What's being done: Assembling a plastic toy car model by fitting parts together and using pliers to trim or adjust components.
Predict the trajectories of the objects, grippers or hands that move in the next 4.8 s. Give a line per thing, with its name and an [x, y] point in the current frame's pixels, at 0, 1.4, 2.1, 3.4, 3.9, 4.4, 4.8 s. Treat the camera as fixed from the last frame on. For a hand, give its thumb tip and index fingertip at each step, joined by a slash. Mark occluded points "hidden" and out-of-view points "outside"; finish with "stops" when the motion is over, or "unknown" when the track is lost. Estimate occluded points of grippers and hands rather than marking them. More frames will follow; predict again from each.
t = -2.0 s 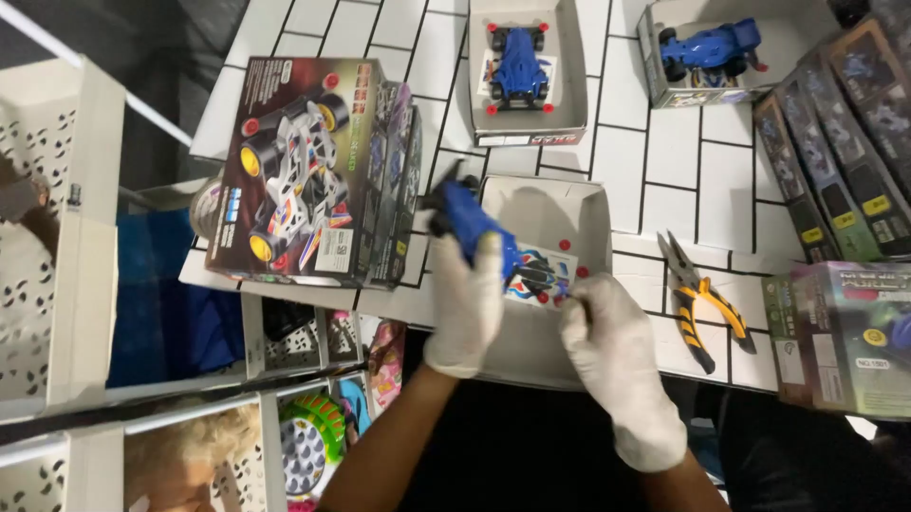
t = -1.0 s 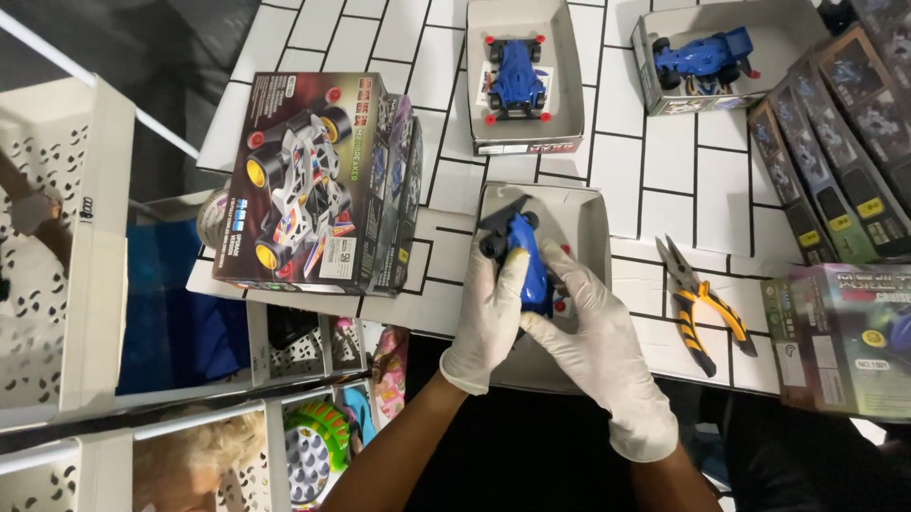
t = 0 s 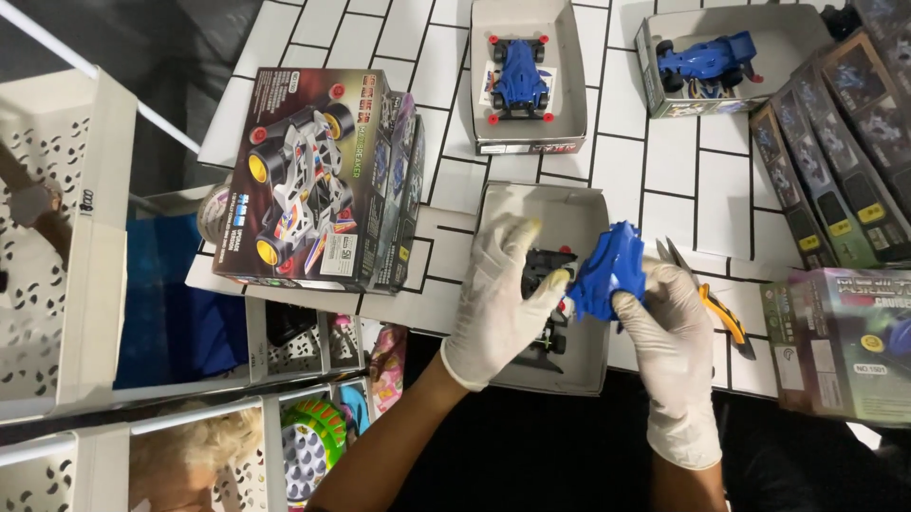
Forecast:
blue car body shell: [609, 270] [542, 372] [525, 208] [522, 232] stops
black car chassis: [545, 302] [542, 291] [542, 291] [548, 260] [556, 267] [524, 253] [524, 258]
small silver motor: hidden hidden [532, 331] hidden hidden [522, 291] hidden
left hand: [564, 271]/[537, 219] [545, 355]/[564, 345] [530, 217]/[529, 190] [552, 285]/[540, 233] [548, 305]/[546, 249] [518, 270]/[501, 227] [543, 296]/[527, 263]
right hand: [612, 280]/[631, 262] [580, 354]/[576, 320] [571, 271]/[563, 246] [551, 274]/[566, 249] [551, 272]/[557, 267] [575, 291]/[582, 263] [557, 296]/[563, 282]

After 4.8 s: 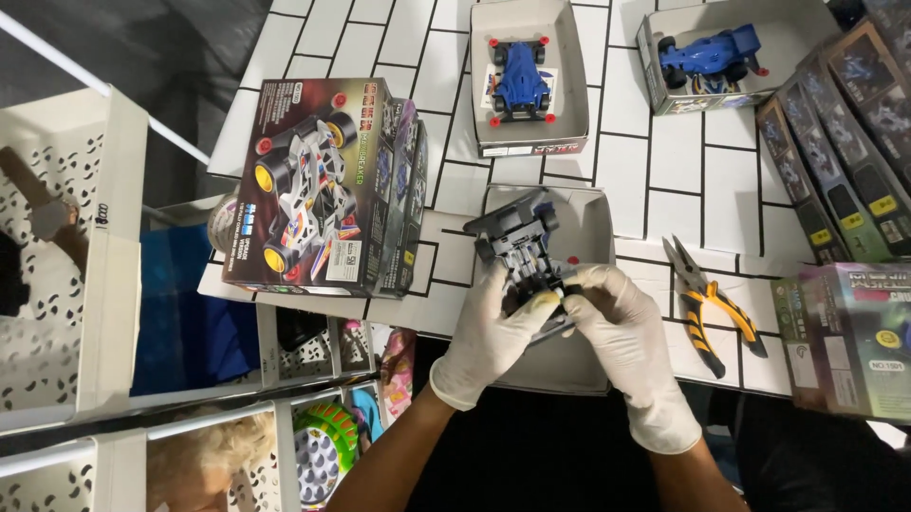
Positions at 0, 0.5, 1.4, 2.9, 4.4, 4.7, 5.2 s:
black car chassis: [525, 260] [484, 261] [611, 223] [535, 274] stops
metal axle with black wheel: hidden hidden hidden [561, 321] [590, 309] [570, 325] hidden
left hand: [546, 298]/[529, 264] [532, 296]/[522, 267] [470, 310]/[490, 308] [582, 305]/[568, 298] [603, 311]/[593, 307] [562, 303]/[566, 298] [569, 323]/[571, 292]
right hand: [560, 297]/[566, 283] [634, 279]/[619, 267] [644, 254]/[633, 265] [577, 299]/[578, 289] [599, 299]/[614, 300] [608, 299]/[597, 283] [576, 337]/[580, 319]

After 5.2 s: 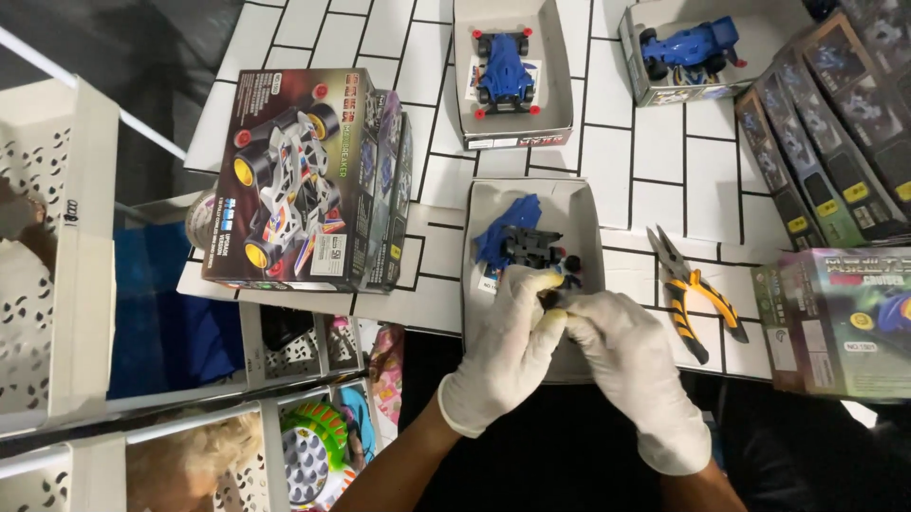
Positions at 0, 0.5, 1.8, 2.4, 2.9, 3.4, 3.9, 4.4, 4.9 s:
black car chassis: [531, 256] [531, 256] [531, 256] [531, 256] [531, 256] [530, 275] [493, 266] [504, 255] [533, 259]
small silver motor: hidden hidden hidden hidden [528, 307] [531, 301] [534, 294] [540, 277] [620, 292]
black toy tire: [549, 299] [544, 317] [561, 310] [584, 312] [576, 306] stops
black toy tire: hidden hidden [517, 334] [537, 335] [577, 331] stops
left hand: [558, 313]/[560, 282] [536, 326]/[549, 307] [553, 315]/[545, 309] [582, 320]/[568, 308] [519, 299]/[497, 283] [522, 297]/[508, 301] [521, 284]/[507, 239] [528, 257]/[503, 236] [536, 253]/[518, 268]
right hand: [565, 327]/[568, 309] [558, 343]/[545, 322] [559, 323]/[575, 308] [580, 320]/[598, 308] [591, 316]/[570, 281] [532, 325]/[548, 301] [534, 313]/[538, 284] [523, 292]/[553, 258] [590, 279]/[613, 276]

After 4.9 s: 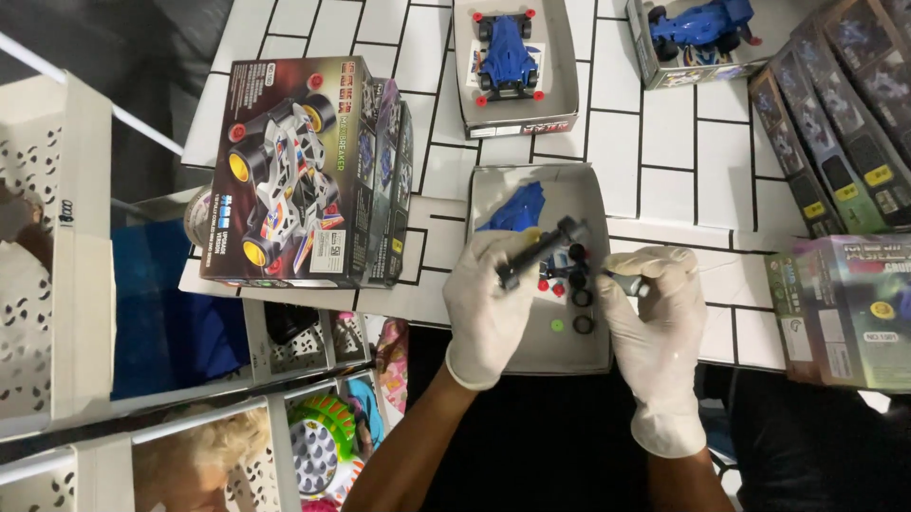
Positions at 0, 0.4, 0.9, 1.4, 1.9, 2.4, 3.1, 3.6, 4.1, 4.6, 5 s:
black car chassis: [538, 256] [542, 243] [547, 273] [550, 263] [554, 250] stops
yellow and black pliers: [703, 281] [703, 281] [703, 281] [703, 281] [703, 281] [713, 286] [664, 292] [602, 303] [602, 305] [612, 310] [623, 314]
small silver motor: [629, 286] [626, 285] [622, 283] [612, 279] [558, 278] [517, 261] [516, 259] [537, 261] [535, 265] [539, 268] [542, 279]
left hand: [541, 247]/[523, 263] [547, 241]/[522, 243] [556, 281]/[544, 259] [548, 279]/[528, 233] [546, 287]/[538, 264] [522, 273]/[510, 254] [524, 267]/[524, 242] [538, 274]/[540, 248] [537, 272]/[534, 258] [545, 276]/[549, 262] [552, 293]/[560, 276]
right hand: [598, 273]/[622, 270] [603, 286]/[589, 280] [598, 286]/[618, 267] [598, 290]/[613, 271] [550, 298]/[574, 246] [682, 310]/[721, 310] [692, 324]/[692, 324] [607, 348]/[626, 356] [607, 346]/[627, 354] [614, 354]/[649, 364] [628, 359]/[648, 358]

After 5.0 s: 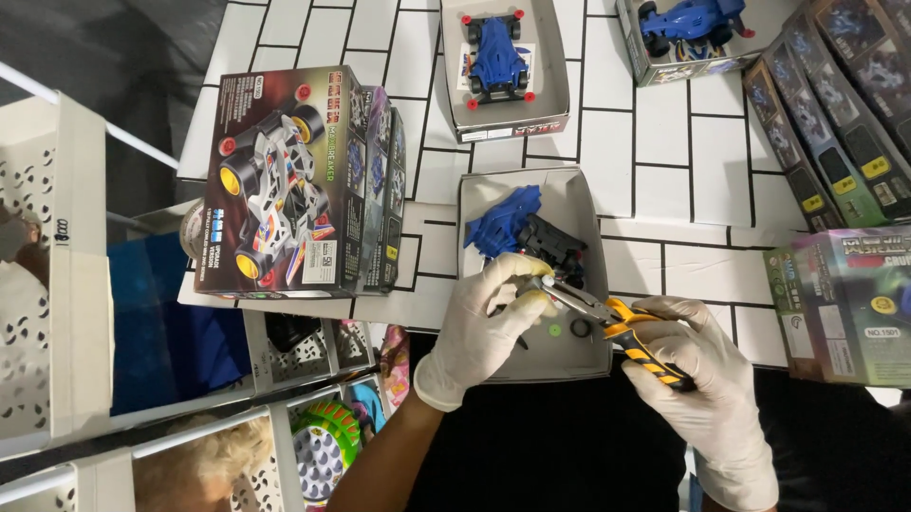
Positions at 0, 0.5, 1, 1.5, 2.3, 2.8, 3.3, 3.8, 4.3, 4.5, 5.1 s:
yellow and black pliers: [613, 317] [604, 326] [617, 334] [620, 339] [606, 349] [593, 358] [575, 363] [586, 351] [596, 362] [701, 306] [688, 255]
small silver motor: [532, 283] hidden hidden hidden hidden hidden hidden hidden hidden hidden [589, 356]
left hand: [543, 298]/[551, 279] [547, 280]/[561, 284] [521, 274]/[568, 292] [530, 281]/[565, 297] [515, 294]/[548, 302] [522, 294]/[541, 311] [519, 291]/[531, 300] [519, 286]/[540, 305] [512, 272]/[526, 284] [588, 306]/[564, 315] [530, 289]/[488, 281]
right hand: [621, 362]/[642, 360] [610, 365]/[631, 369] [630, 388]/[650, 386] [622, 375]/[643, 386] [618, 390]/[645, 405] [598, 392]/[615, 395] [573, 396]/[590, 400] [588, 391]/[609, 393] [596, 416]/[613, 414] [696, 342]/[713, 339] [670, 301]/[687, 285]

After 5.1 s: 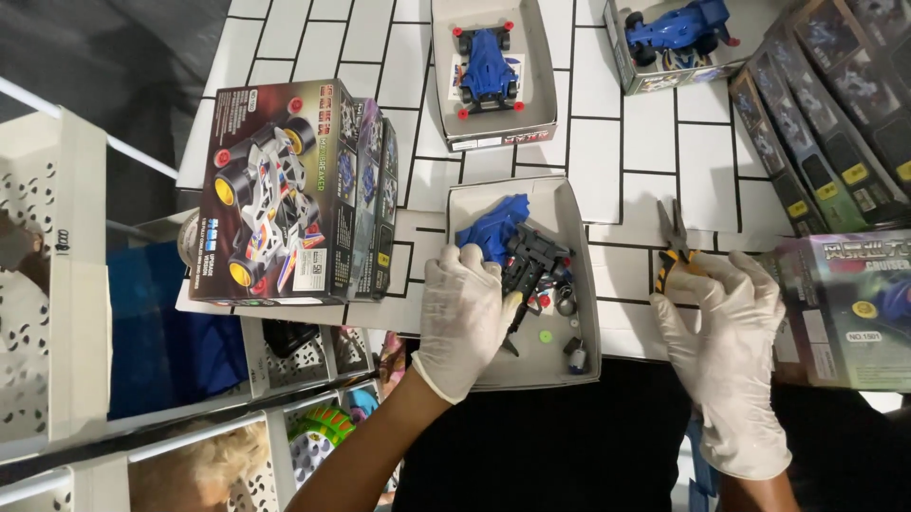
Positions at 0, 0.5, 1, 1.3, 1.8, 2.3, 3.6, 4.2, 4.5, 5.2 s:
black car chassis: [525, 277] [521, 292] [522, 264] [546, 271] [475, 280] [515, 292] [511, 262] stops
metal axle with black wheel: hidden hidden hidden [585, 244] [621, 239] [575, 245] hidden hidden [537, 300] [554, 289]
left hand: [522, 293]/[481, 285] [515, 292]/[485, 279] [510, 274]/[496, 269] [538, 285]/[515, 268] [483, 255]/[481, 249] [481, 246]/[485, 231] [541, 311]/[501, 321] [545, 311]/[534, 299] [548, 314]/[521, 296] [539, 292]/[538, 290]
right hand: [661, 304]/[677, 288] [597, 310]/[606, 295] [579, 276]/[602, 250] [567, 250]/[573, 247] [631, 228]/[635, 219] [544, 253]/[548, 234] [522, 335]/[519, 331] [536, 315]/[546, 296] [546, 311]/[546, 291] [552, 295]/[565, 282]

